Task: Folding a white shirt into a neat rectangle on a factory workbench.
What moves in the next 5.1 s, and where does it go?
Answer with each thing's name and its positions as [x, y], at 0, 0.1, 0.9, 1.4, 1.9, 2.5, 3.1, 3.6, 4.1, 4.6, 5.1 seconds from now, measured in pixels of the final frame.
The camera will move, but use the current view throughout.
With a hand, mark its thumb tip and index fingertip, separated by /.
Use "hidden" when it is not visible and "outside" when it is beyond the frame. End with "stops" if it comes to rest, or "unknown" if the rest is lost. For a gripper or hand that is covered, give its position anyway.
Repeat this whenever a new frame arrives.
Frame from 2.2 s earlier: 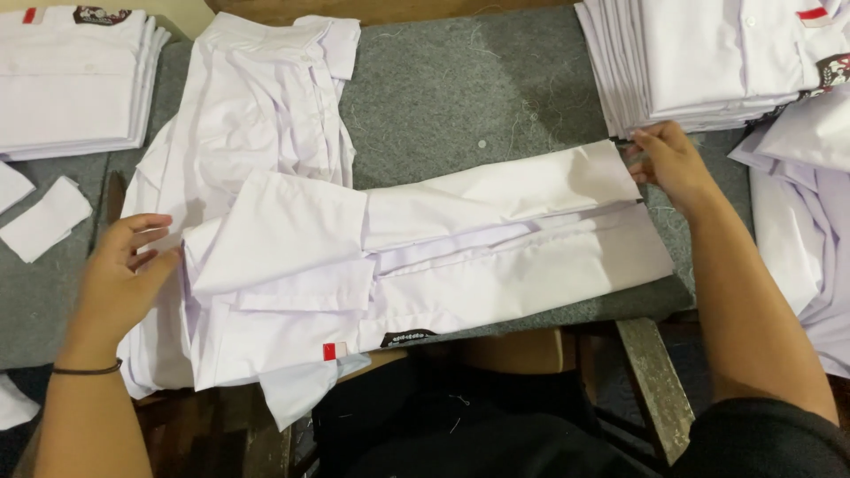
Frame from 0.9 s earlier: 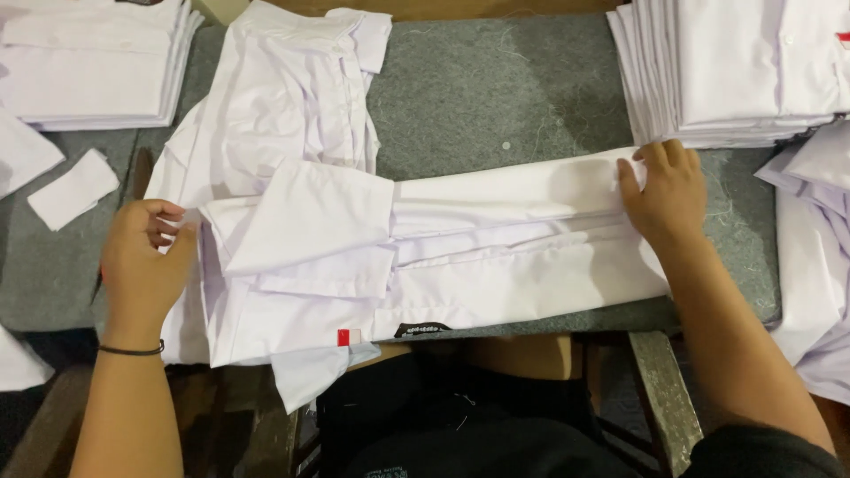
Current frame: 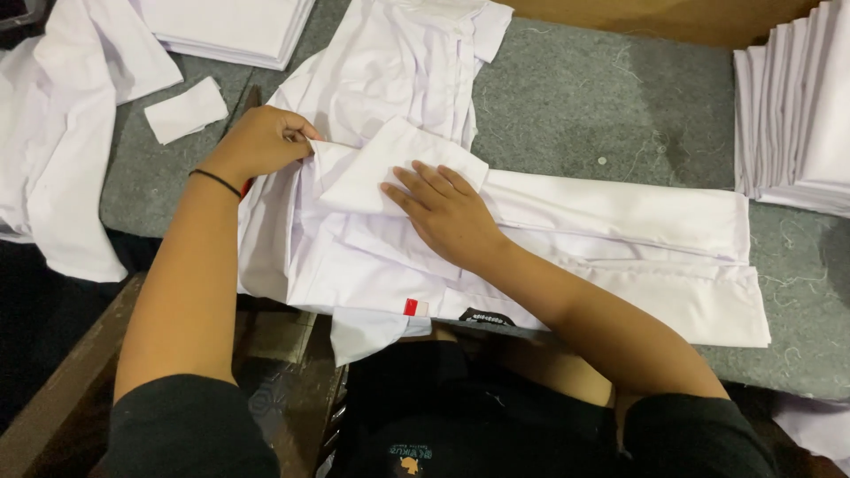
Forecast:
left hand: [305, 151]/[317, 142] [306, 153]/[320, 144] [304, 131]/[324, 124] [320, 152]/[327, 137] [270, 133]/[292, 123] [297, 147]/[319, 141] [298, 156]/[322, 147] [331, 120]/[331, 124] [345, 161]/[319, 158] [426, 252]/[428, 212] [340, 194]/[346, 170]
right hand: [410, 212]/[386, 188] [412, 207]/[386, 188] [441, 172]/[458, 137] [428, 229]/[424, 224] [450, 292]/[416, 275] [453, 301]/[425, 300] [454, 305]/[427, 307] [629, 167]/[629, 164] [659, 181]/[687, 201] [522, 257]/[510, 209] [493, 276]/[470, 239]

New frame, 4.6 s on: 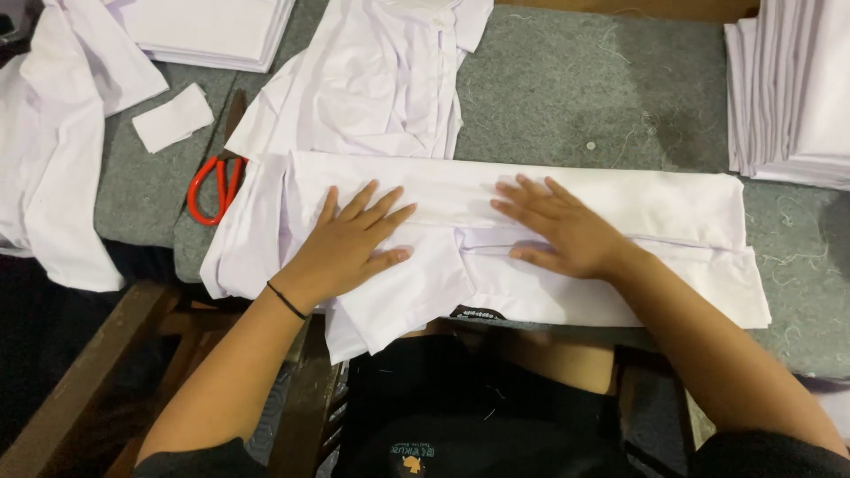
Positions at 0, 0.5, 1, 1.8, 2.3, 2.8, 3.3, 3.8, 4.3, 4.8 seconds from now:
left hand: [411, 253]/[413, 212] [322, 200]/[328, 174] [273, 165]/[286, 146] [260, 109]/[273, 120] [306, 263]/[345, 252] [317, 272]/[337, 268] [341, 236]/[322, 260] [416, 224]/[424, 187] [428, 227]/[423, 191] [429, 226]/[424, 190]
right hand: [510, 254]/[495, 206] [480, 274]/[455, 238] [465, 317]/[424, 290] [450, 322]/[421, 291] [468, 271]/[431, 263] [457, 270]/[436, 260] [453, 224]/[471, 250] [422, 249]/[420, 211] [637, 235]/[683, 198] [550, 234]/[557, 192]

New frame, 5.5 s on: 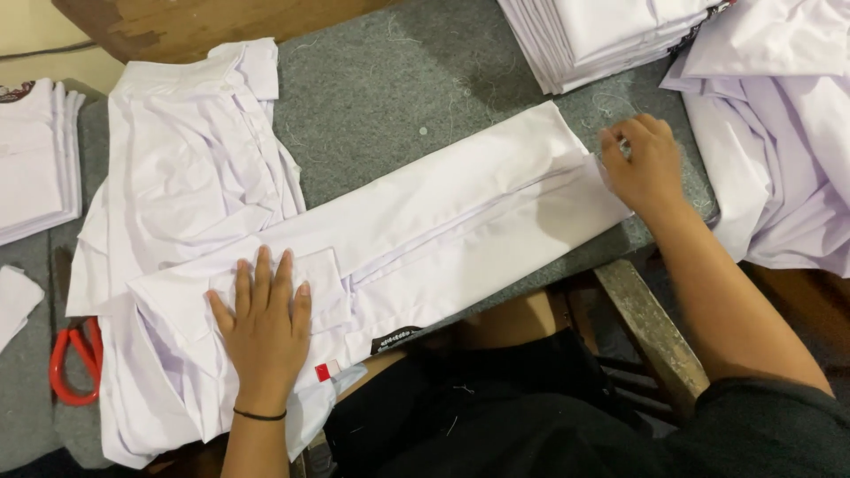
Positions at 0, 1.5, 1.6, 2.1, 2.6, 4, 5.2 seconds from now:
left hand: [302, 290]/[287, 255] [150, 290]/[147, 280] [149, 297]/[153, 285] [154, 293]/[161, 280] [155, 286]/[157, 277] [267, 268]/[250, 231] [128, 281]/[136, 273]
right hand: [606, 134]/[611, 144] [551, 103]/[557, 117] [552, 100]/[555, 113] [555, 99]/[563, 113] [554, 99]/[565, 115] [503, 144]/[503, 108] [514, 147]/[511, 115]

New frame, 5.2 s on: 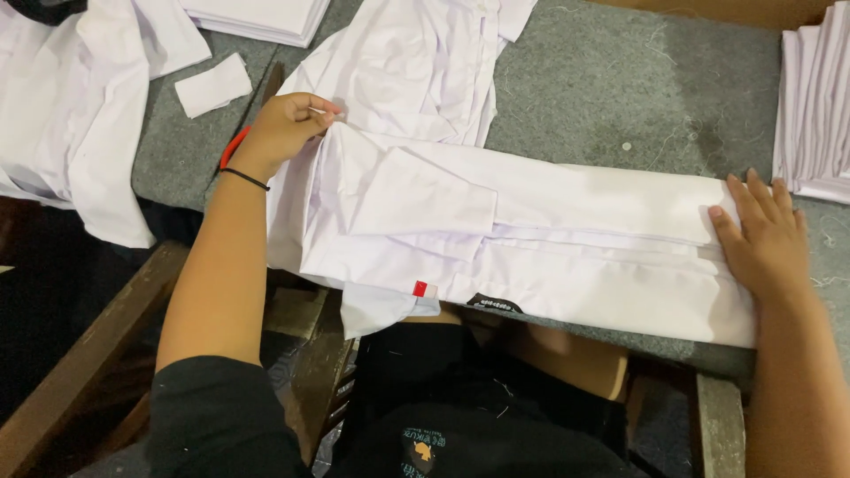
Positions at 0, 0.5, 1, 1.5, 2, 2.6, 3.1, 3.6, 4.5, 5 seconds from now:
white shirt with red flag patch and black badge: [525, 235] [525, 235] [526, 233] [528, 232] [533, 233] [524, 232] [530, 234] [526, 233] [535, 232] [544, 232]
left hand: [333, 116]/[340, 115] [346, 125]/[350, 126] [344, 125]/[349, 126] [389, 122]/[395, 106] [514, 233]/[516, 188] [706, 312]/[705, 260] [726, 318]/[728, 257] [743, 312]/[742, 253] [716, 290]/[728, 232] [662, 231]/[676, 202]
right hand: [717, 211]/[731, 180] [739, 200]/[747, 178] [763, 198]/[767, 189] [769, 221]/[803, 191] [816, 253]/[810, 259] [781, 245]/[782, 261] [806, 249]/[810, 231] outside/[790, 244] outside/[794, 214] [753, 258]/[736, 202]

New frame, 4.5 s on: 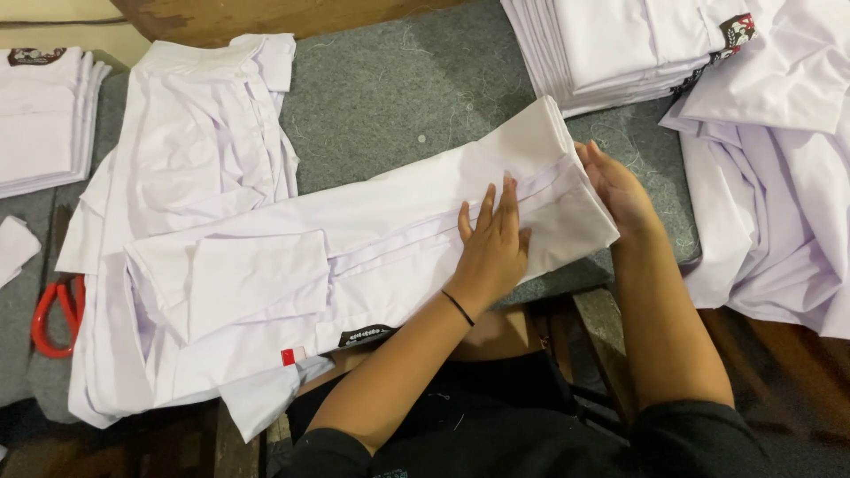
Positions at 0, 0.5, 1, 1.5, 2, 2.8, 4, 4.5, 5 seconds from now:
white shirt with red flag patch and black badge: [365, 254] [358, 255] [352, 260] stops
left hand: [526, 230]/[510, 180] [460, 204]/[464, 173] [448, 199]/[401, 152] [462, 212]/[480, 206] [453, 216]/[471, 207] [472, 214]/[407, 166] [469, 207]/[437, 159] [455, 210]/[423, 162] [451, 199]/[432, 166]
right hand: [588, 145]/[549, 143] [504, 203]/[483, 160] [506, 203]/[487, 187] [489, 206]/[496, 174] [493, 202]/[498, 190] [509, 187]/[510, 175] [491, 199]/[498, 183] [505, 189]/[503, 189] [503, 194]/[509, 188]

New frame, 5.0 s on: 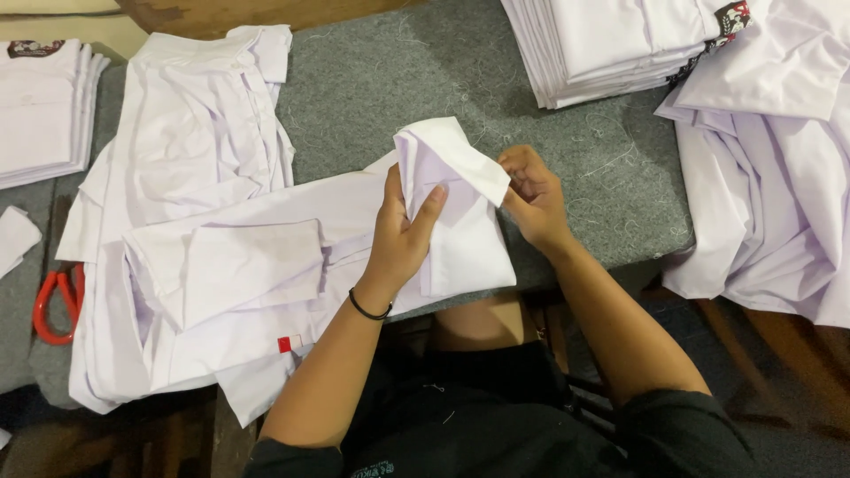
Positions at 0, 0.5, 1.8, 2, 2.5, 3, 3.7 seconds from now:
left hand: [440, 186]/[422, 154] [437, 193]/[405, 165] [405, 198]/[418, 213] [405, 201]/[418, 215] [405, 201]/[413, 218] [425, 209]/[380, 155] [443, 241]/[430, 172]
right hand: [494, 182]/[500, 177] [461, 213]/[465, 202] [503, 210]/[514, 208] [503, 208]/[512, 203] [478, 207]/[471, 187] [484, 203]/[473, 203] [462, 217]/[459, 205]

